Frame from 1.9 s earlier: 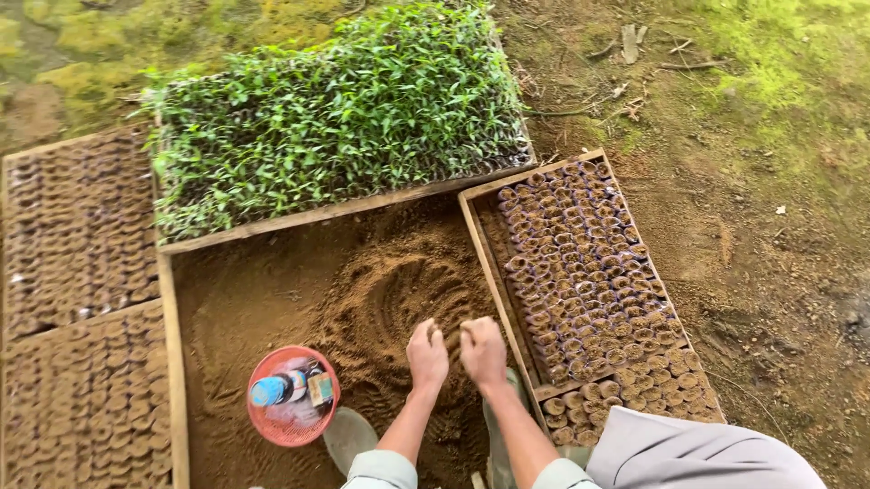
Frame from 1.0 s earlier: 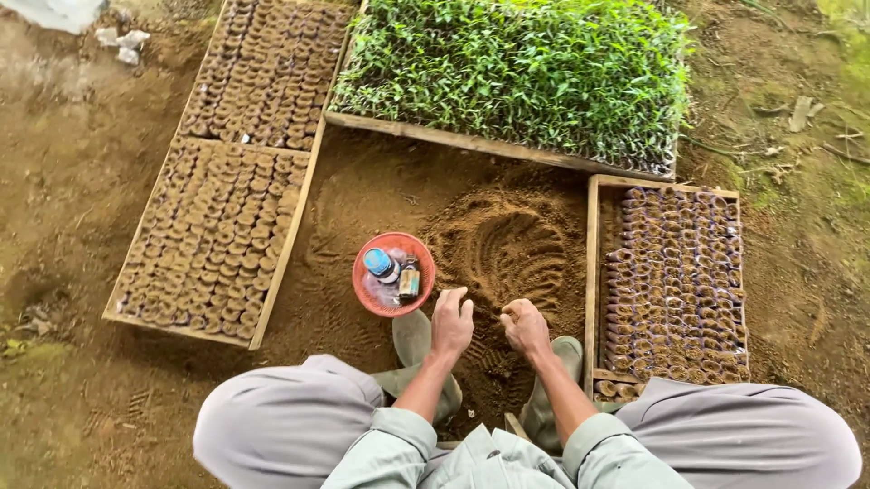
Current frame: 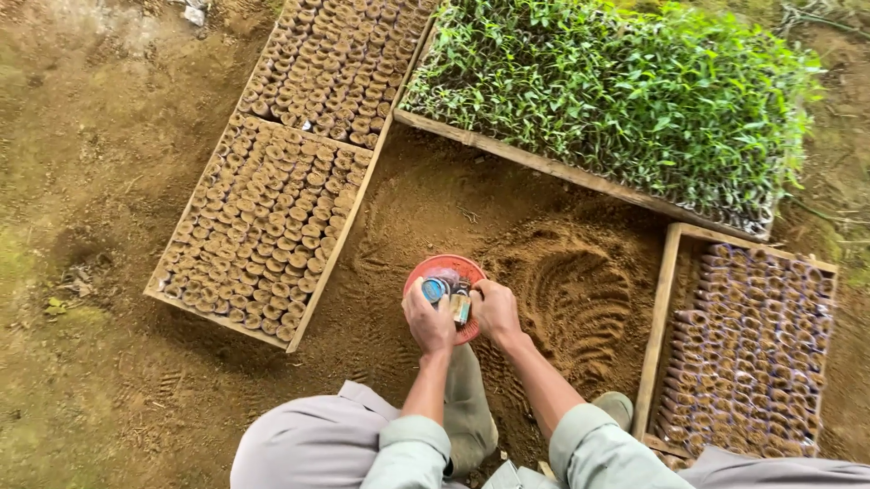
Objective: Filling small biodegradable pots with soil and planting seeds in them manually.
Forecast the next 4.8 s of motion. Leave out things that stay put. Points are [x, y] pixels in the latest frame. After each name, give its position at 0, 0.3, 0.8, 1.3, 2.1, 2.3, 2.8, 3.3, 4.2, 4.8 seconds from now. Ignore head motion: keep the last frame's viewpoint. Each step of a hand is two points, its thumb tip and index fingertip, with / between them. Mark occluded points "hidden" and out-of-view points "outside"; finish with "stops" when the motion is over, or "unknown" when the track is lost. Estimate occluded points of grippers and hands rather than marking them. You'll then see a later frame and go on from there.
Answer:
small translucent plastic seedling bag: hidden hidden hidden hidden [455, 289] [454, 284] [514, 283] [558, 302] [575, 333] [571, 333]
left hand: [447, 298]/[421, 279] [440, 300]/[412, 283] [435, 302]/[408, 285] [440, 299]/[414, 281] [444, 283]/[446, 281] [438, 283]/[439, 282] [502, 280]/[502, 282] [542, 298]/[543, 305] [575, 319]/[579, 332] [556, 313]/[565, 316]
right hand: [471, 295]/[471, 292] [452, 285]/[456, 281] [446, 278]/[447, 278] [451, 273]/[446, 275] [464, 289]/[460, 293] [463, 292]/[462, 289] [530, 295]/[521, 293] [570, 310]/[566, 310] [593, 331]/[586, 329] [583, 334]/[583, 330]

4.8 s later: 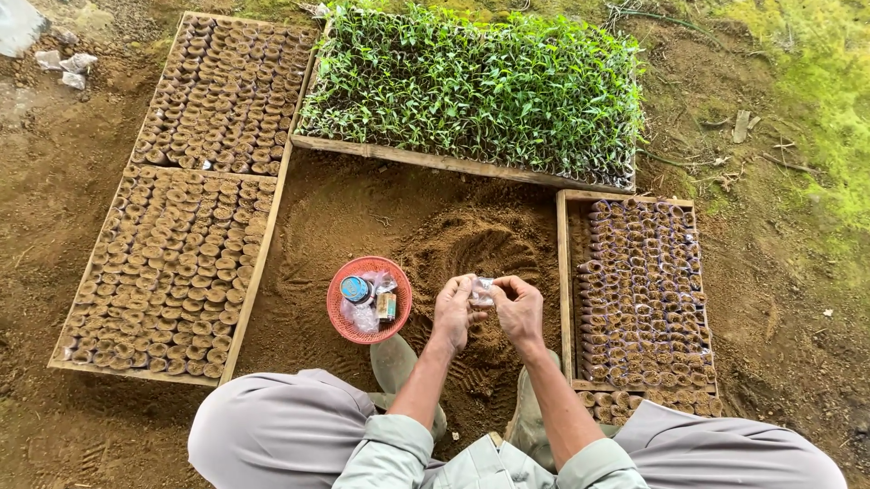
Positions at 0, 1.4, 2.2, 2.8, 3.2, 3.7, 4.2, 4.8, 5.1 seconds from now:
small translucent plastic seedling bag: [481, 291] [478, 284] [462, 297] [453, 288] [464, 287] [465, 284] stops
left hand: [465, 276]/[474, 278] [474, 276]/[478, 285] [451, 285]/[459, 291] [442, 276]/[452, 280] [448, 274]/[458, 278] [457, 275]/[465, 278] stops
right hand: [491, 289]/[490, 285] [474, 293]/[480, 267] [488, 269]/[497, 257] [476, 287]/[471, 278] [494, 298]/[494, 292] [474, 278]/[469, 272] [482, 280]/[474, 273] [476, 289]/[472, 282] [468, 290]/[465, 281]

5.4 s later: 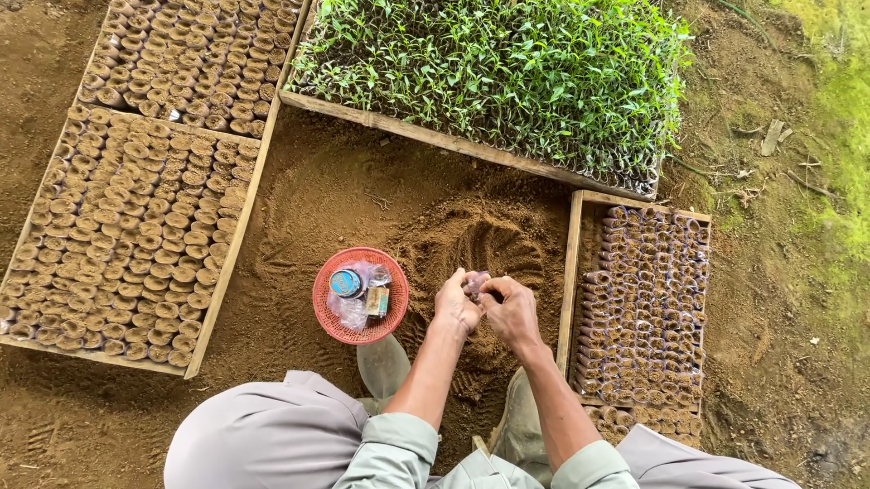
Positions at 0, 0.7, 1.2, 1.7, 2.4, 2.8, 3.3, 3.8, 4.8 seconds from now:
left hand: [458, 267]/[471, 274] [469, 267]/[474, 266] [471, 265]/[472, 259] [471, 265]/[474, 259] [472, 266]/[472, 260] [472, 266]/[473, 259] [473, 266]/[475, 259] [476, 275]/[475, 274] [468, 263]/[479, 257]
right hand: [482, 297]/[478, 294] [497, 295]/[493, 294] [504, 287]/[499, 282] [503, 281]/[496, 274] [495, 280]/[490, 273] [500, 281]/[495, 271] [488, 291]/[490, 287] [494, 282]/[492, 285] [479, 289]/[475, 280]

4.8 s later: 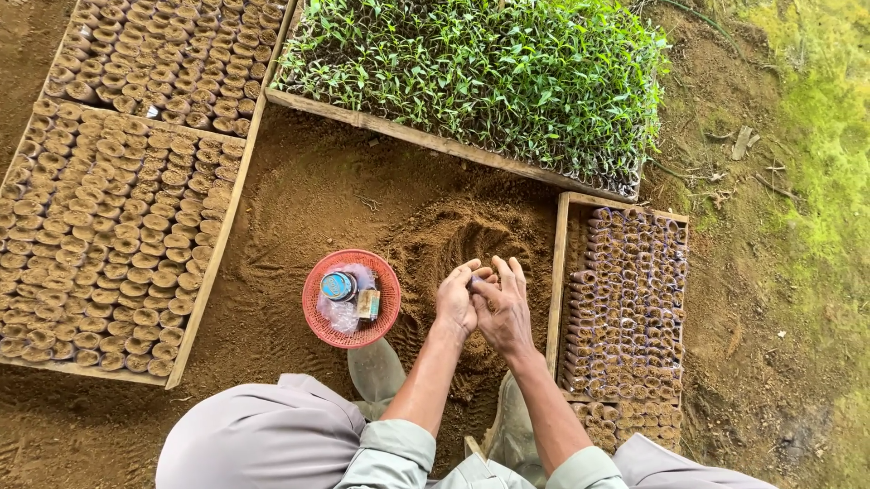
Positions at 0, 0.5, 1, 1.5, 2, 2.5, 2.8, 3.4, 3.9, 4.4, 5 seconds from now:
right hand: [475, 294]/[471, 285] [478, 299]/[479, 281] [508, 282]/[509, 275] [487, 259]/[494, 235] [465, 305]/[458, 295] [506, 293]/[503, 293] [514, 282]/[514, 282] [485, 288]/[494, 283] [481, 282]/[490, 282] [492, 285]/[497, 282] [488, 292]/[489, 290]

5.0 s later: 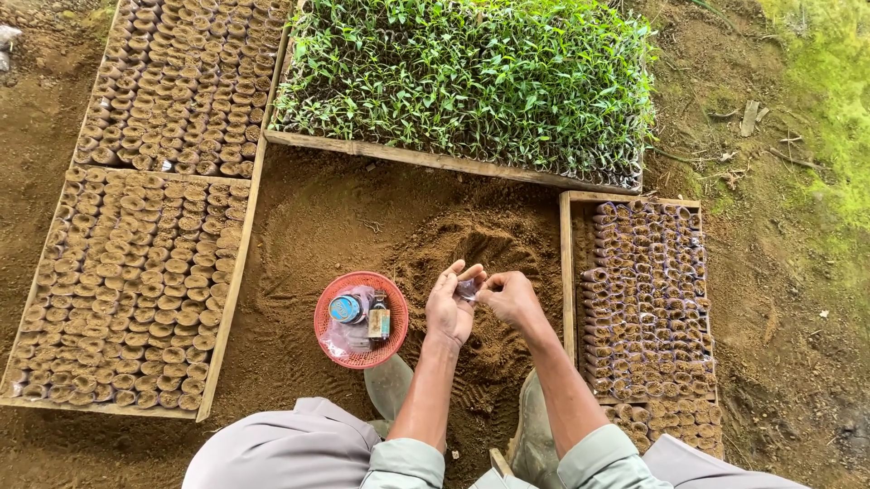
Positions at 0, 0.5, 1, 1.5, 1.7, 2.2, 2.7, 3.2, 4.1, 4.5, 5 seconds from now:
left hand: [447, 273]/[458, 262] [447, 273]/[458, 261] [448, 272]/[458, 262] [460, 277]/[470, 271] [466, 278]/[475, 274] [464, 277]/[472, 272] [466, 276]/[474, 272] [464, 276]/[474, 270] [459, 272]/[478, 265] [451, 268]/[467, 256] [455, 268]/[470, 256]
right hand: [480, 300]/[481, 298] [488, 291]/[487, 292] [476, 296]/[475, 290] [483, 285]/[487, 291] [488, 286]/[486, 288] [495, 282]/[492, 280] [497, 282]/[489, 278] [493, 281]/[484, 276] [470, 303]/[460, 305] [467, 336]/[469, 329] [513, 284]/[508, 284]

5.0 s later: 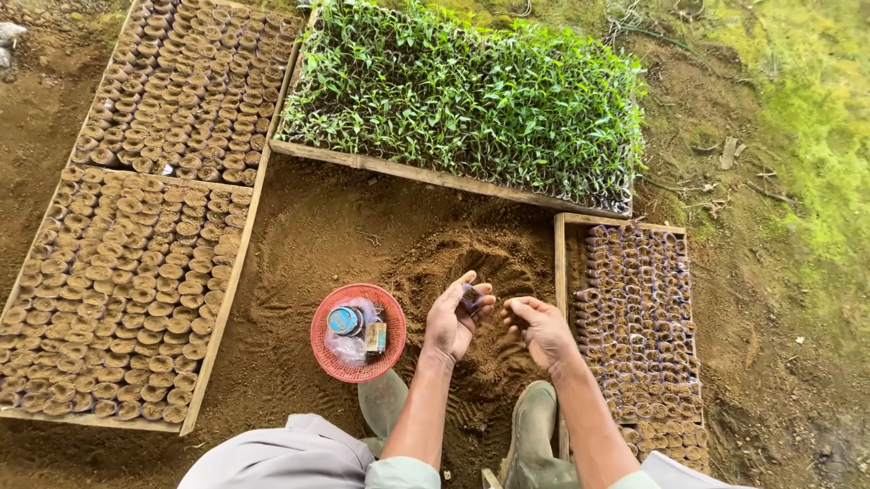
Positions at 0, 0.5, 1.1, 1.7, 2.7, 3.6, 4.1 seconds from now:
left hand: [455, 284]/[470, 272] [457, 284]/[469, 271] [460, 283]/[472, 270] [463, 284]/[474, 269] [457, 297]/[475, 298] [445, 285]/[465, 279] [447, 286]/[466, 279]
right hand: [513, 302]/[508, 302] [480, 308]/[473, 308] [493, 296]/[484, 289] [498, 293]/[486, 285] [485, 304]/[483, 301] [469, 299]/[474, 278] [463, 336]/[464, 329]

